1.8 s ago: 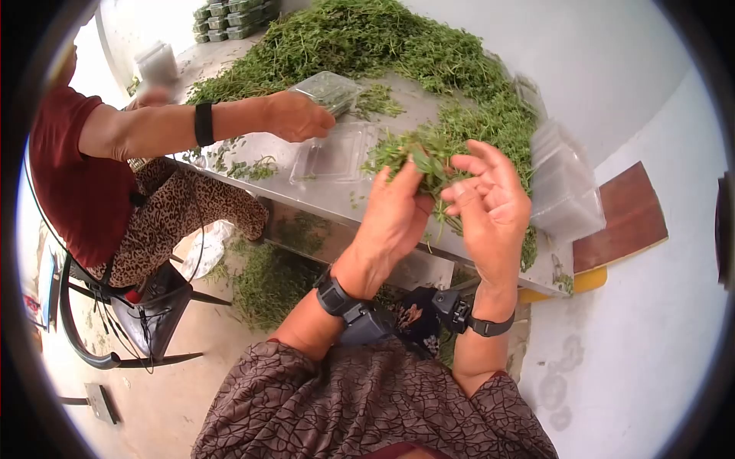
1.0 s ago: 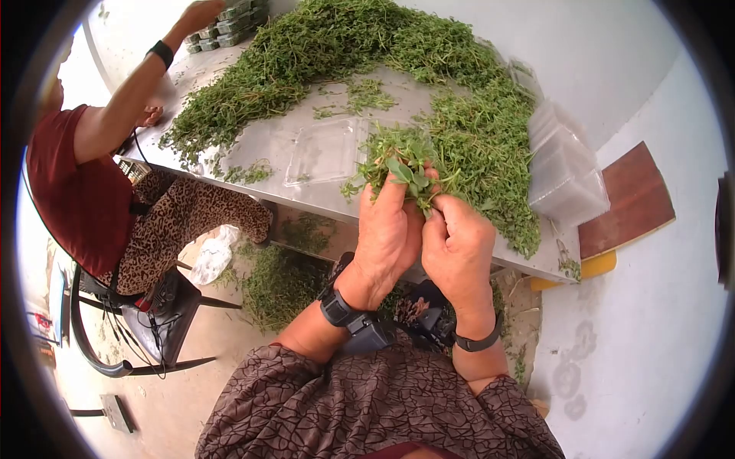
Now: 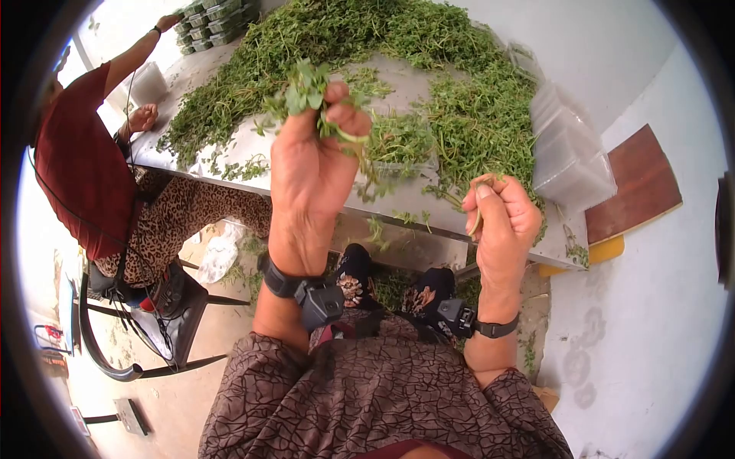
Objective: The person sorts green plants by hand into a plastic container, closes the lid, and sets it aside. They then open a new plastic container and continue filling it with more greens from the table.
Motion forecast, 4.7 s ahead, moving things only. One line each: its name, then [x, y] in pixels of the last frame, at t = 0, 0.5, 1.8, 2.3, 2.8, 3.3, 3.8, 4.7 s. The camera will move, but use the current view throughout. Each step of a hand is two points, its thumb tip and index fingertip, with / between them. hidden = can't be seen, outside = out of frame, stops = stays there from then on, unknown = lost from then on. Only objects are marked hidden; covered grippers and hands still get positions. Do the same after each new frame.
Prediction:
clear plastic clamshell container: [377, 149] [377, 149] [359, 143] [348, 169] [351, 179] [352, 185] [356, 181] [361, 160]
bunch of leafy greens: [312, 101] [384, 108] [391, 139] [383, 155] [392, 168] [389, 171] [391, 165] [391, 146]
left hand: [309, 93]/[318, 91] [389, 101]/[380, 92] [317, 177]/[320, 162] [312, 217]/[325, 201] [311, 231]/[324, 211] [329, 236]/[346, 236] [341, 252]/[339, 251] [321, 215]/[264, 167]
right hand: [482, 187]/[472, 185] [460, 192]/[453, 192] [409, 181]/[428, 152] [417, 172]/[421, 158] [428, 185]/[437, 147] [435, 179]/[427, 154] [438, 185]/[442, 165] [481, 134]/[481, 128]

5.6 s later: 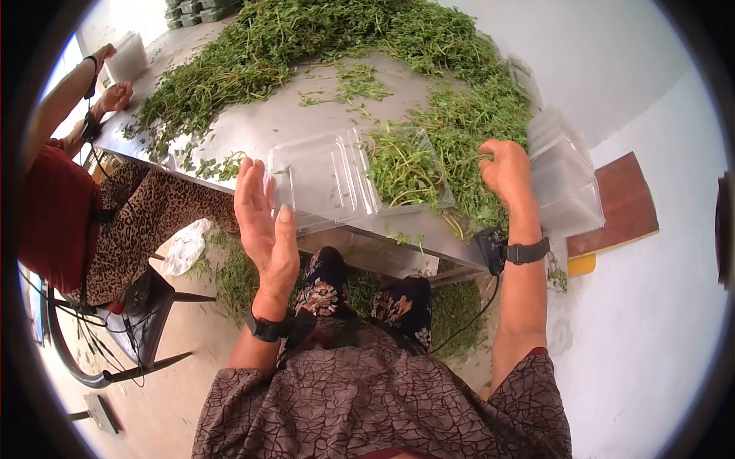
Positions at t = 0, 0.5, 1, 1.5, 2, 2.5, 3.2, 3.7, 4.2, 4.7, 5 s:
clear plastic clamshell container: [358, 174] [355, 174] [354, 173] [353, 173] [360, 170] [366, 170] [369, 169] [373, 181] [380, 192] [375, 198] [378, 199]
bunch of leafy greens: [402, 166] [400, 166] [398, 167] [396, 168] [394, 167] [409, 167] [413, 164] [414, 167] [420, 172] [413, 172] [409, 173]
small leafy sprig: [478, 154] [456, 120] [435, 147] [414, 150] hidden hidden hidden hidden hidden hidden hidden
left hand: [281, 205]/[250, 166] [286, 209]/[273, 174] unknown
right hand: [485, 161]/[482, 148] [471, 123]/[471, 107] [452, 157]/[455, 139] [431, 171]/[430, 151] [404, 155]/[406, 144] [458, 214]/[470, 176] [447, 202]/[455, 183] [443, 205]/[441, 190] [445, 176]/[446, 158] [449, 166]/[442, 156] [436, 160]/[433, 153]

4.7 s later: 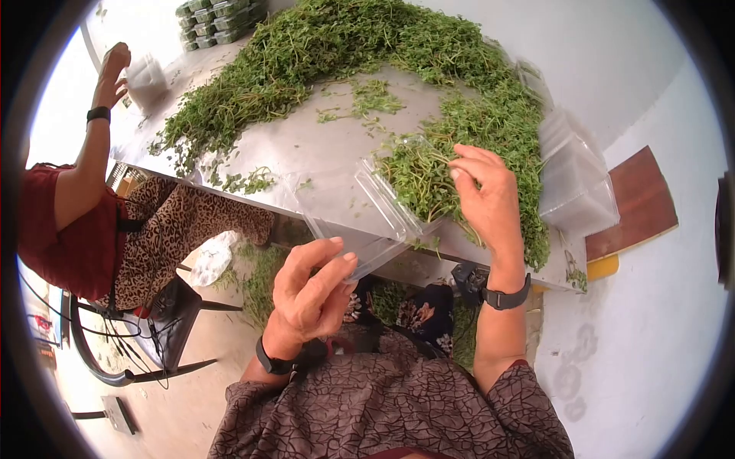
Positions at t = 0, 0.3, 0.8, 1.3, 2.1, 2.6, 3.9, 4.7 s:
clear plastic clamshell container: [387, 204] [389, 205] [388, 206] [400, 206] [417, 199] [429, 171] [416, 173] [415, 164]
bunch of leafy greens: [419, 179] [415, 179] [412, 174] [416, 175] [424, 175] [425, 172] [408, 171] [408, 167]
left hand: [339, 281]/[351, 256] [352, 284]/[366, 263] [372, 290]/[389, 270] [382, 293]/[404, 274] [402, 272]/[415, 244] [373, 163]/[380, 159] [354, 181]/[358, 170] [356, 164]/[373, 141]
right hand: [458, 172]/[452, 163] [446, 167]/[444, 160] [449, 171]/[445, 147] [447, 184]/[443, 167] [434, 243]/[437, 225] [458, 196]/[453, 181] [465, 199]/[454, 189] [455, 205]/[446, 201]

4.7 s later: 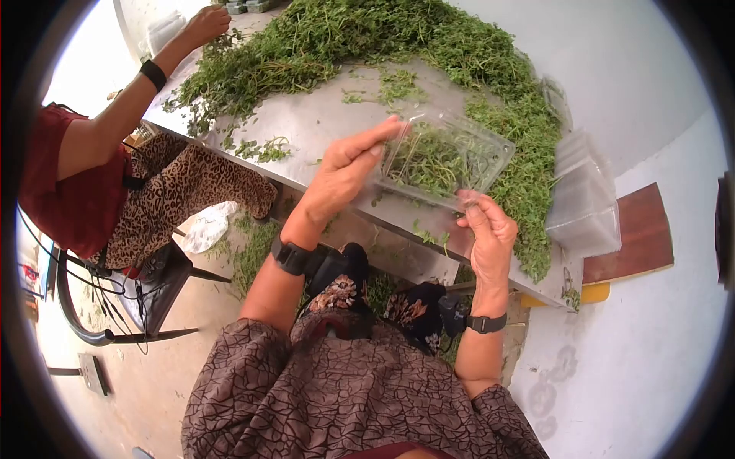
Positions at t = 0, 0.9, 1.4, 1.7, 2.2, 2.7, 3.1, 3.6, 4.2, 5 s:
clear plastic clamshell container: [439, 158] [426, 171] [424, 172] [431, 169] [422, 176] [420, 173] [419, 177] [421, 176] [424, 179] [431, 170]
bunch of leafy greens: [432, 160] [425, 172] [423, 173] [425, 169] [425, 162] stops
long-stemmed green sprig: hidden hidden hidden hidden hidden hidden [505, 174] [487, 148] [435, 153] [436, 155]
left hand: [381, 148]/[402, 128] [371, 161]/[373, 135] [369, 157]/[368, 125] [365, 155]/[375, 136] [346, 162]/[376, 166] [341, 153]/[368, 139] [342, 156]/[368, 142] [341, 156]/[369, 142] [348, 162]/[377, 169] [350, 154]/[380, 160]
right hand: [471, 205]/[462, 200] [464, 213]/[465, 202] [463, 217]/[468, 197] [463, 216]/[463, 196] [453, 223]/[450, 207] [497, 184]/[506, 168] [522, 173]/[516, 166] [517, 142]/[512, 134] [473, 157]/[463, 139] [506, 181]/[493, 160]

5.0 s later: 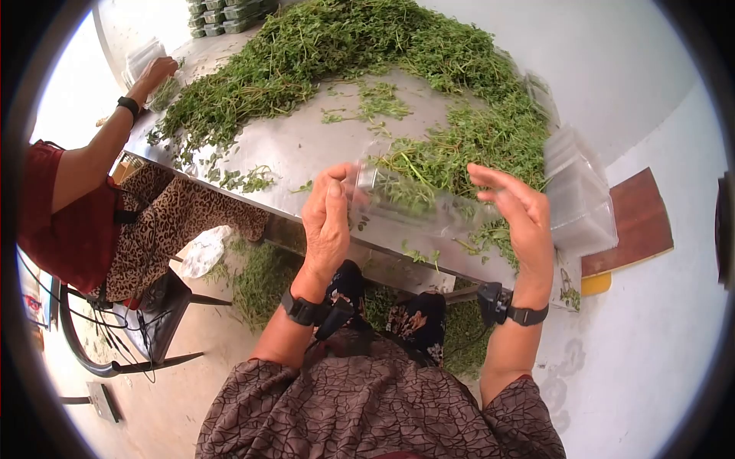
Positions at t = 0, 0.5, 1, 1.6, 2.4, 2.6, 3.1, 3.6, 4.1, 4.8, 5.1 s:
clear plastic clamshell container: [413, 189] [421, 175] [421, 174] [418, 173] [416, 178] [414, 181] [415, 184] [417, 183] [425, 190] stops
bunch of leafy greens: [408, 177] [416, 176] [413, 175] [411, 175] [414, 178] [413, 184] [413, 185] [414, 185] [420, 192] stops
long-stemmed green sprig: [418, 173] [421, 175] [420, 175] [417, 168] [424, 174] [424, 179] [422, 179] [423, 180] [428, 187] hidden hidden
left hand: [330, 181]/[362, 183] [341, 170]/[366, 185] [344, 169]/[367, 170] [346, 168]/[365, 161] [361, 165]/[368, 159] [357, 174]/[369, 165] [362, 173]/[371, 167] [360, 170]/[369, 163] [373, 190]/[376, 170] [381, 174]/[382, 165] [378, 172]/[380, 167]
right hand: [492, 194]/[477, 173] [499, 158]/[463, 147] [473, 164]/[445, 157] [455, 182]/[449, 163] [461, 188]/[457, 178] [461, 195]/[457, 184] [468, 183]/[465, 172] [482, 183]/[479, 176] [471, 196]/[469, 185] [467, 197]/[481, 168] [472, 196]/[481, 174]

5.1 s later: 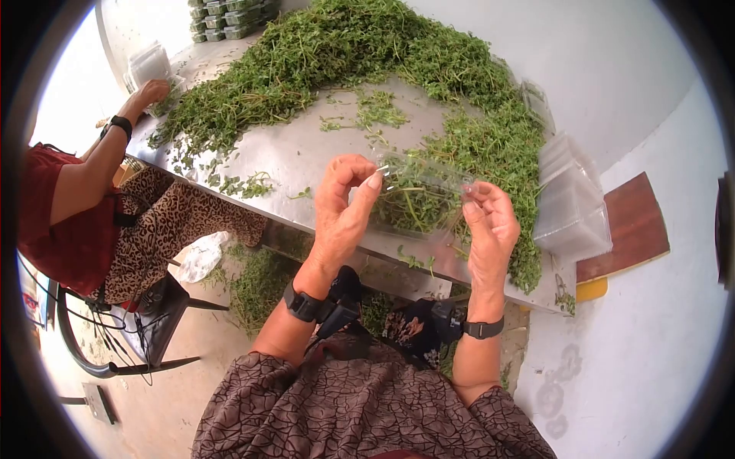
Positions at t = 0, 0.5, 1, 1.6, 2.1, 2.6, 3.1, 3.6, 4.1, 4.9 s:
left hand: [375, 180]/[377, 175] [375, 183]/[376, 175] [404, 188]/[408, 152] [415, 191]/[413, 163] [423, 185]/[420, 167] [420, 176]/[413, 165] [387, 147]/[386, 146] [385, 152]/[385, 149] [382, 158]/[380, 150] [375, 153]/[374, 146]
right hand: [466, 204]/[475, 182] [472, 206]/[476, 193] [475, 197]/[473, 192] [474, 193]/[471, 190] [473, 194]/[471, 190] [473, 193]/[471, 189] [473, 188]/[473, 185] stops

